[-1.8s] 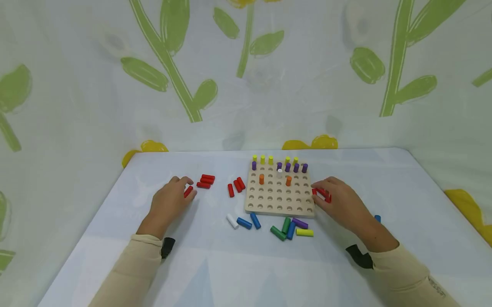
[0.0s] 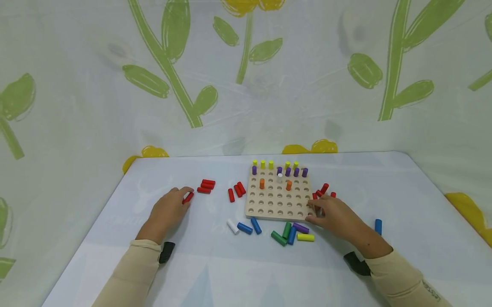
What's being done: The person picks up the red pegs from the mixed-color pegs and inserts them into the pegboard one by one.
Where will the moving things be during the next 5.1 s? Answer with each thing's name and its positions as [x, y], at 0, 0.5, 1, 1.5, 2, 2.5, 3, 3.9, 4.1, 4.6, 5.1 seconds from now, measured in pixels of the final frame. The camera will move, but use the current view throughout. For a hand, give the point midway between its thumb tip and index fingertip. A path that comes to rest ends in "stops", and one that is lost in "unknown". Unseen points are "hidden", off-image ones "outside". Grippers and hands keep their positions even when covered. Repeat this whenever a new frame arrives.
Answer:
red peg: [189, 197] [188, 198] [188, 192] [195, 185] [205, 184] [220, 188] [232, 187] [246, 187] [246, 188] [249, 195] [250, 198]
left hand: [188, 200] [188, 201] [189, 192] [196, 185] [206, 187] [221, 191] [235, 190] [249, 189] [249, 190] [249, 194] [250, 198]

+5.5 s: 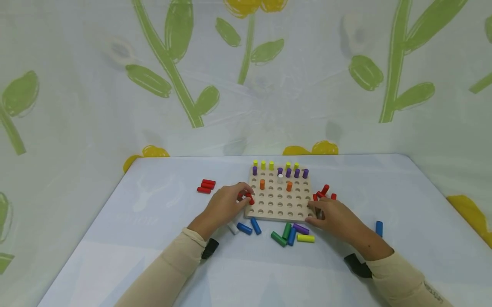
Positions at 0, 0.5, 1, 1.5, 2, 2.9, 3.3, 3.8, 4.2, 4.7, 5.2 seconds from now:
left hand: [251, 199] [251, 200] [250, 200] [250, 200] [251, 199] [250, 199] [250, 199] [251, 200] [248, 194] [234, 187] [231, 190]

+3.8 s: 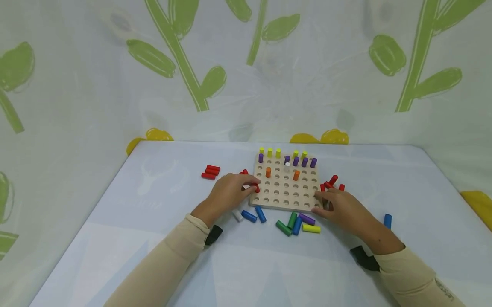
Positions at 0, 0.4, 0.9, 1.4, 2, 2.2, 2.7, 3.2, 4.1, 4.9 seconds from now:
left hand: [257, 189] [253, 183] [239, 175] [236, 179] [236, 183] [236, 183] stops

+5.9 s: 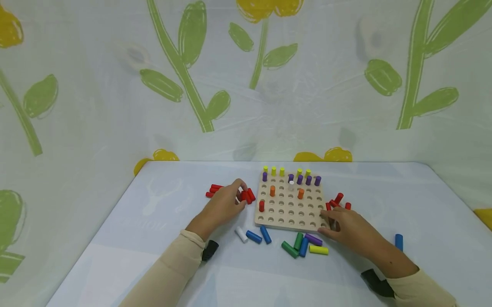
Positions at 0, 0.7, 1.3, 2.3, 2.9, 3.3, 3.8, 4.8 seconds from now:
red peg: [244, 195] [248, 197] [250, 196] [257, 199] [261, 205] [263, 211] stops
left hand: [246, 199] [250, 201] [253, 200] [260, 203] [263, 207] [264, 210] [263, 213] [262, 216]

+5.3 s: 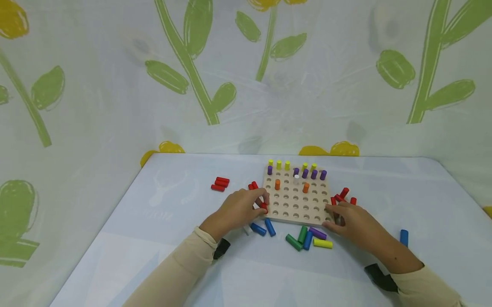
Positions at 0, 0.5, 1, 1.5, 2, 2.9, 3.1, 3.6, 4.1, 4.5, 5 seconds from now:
left hand: [266, 212] [266, 213] [267, 211] [265, 203] [249, 191] [223, 181] [219, 182] [215, 182] [216, 186] stops

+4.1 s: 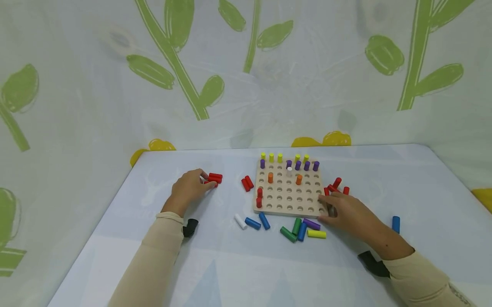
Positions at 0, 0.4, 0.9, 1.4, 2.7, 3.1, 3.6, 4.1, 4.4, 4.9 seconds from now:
red peg: [212, 185] [211, 184] [211, 183] [213, 180] [236, 178] [241, 179] [247, 180] [257, 179] [261, 179] [265, 180]
left hand: [209, 183] [208, 184] [208, 185] [210, 183] [234, 183] [239, 184] [247, 184] [257, 184] [261, 183] [266, 185]

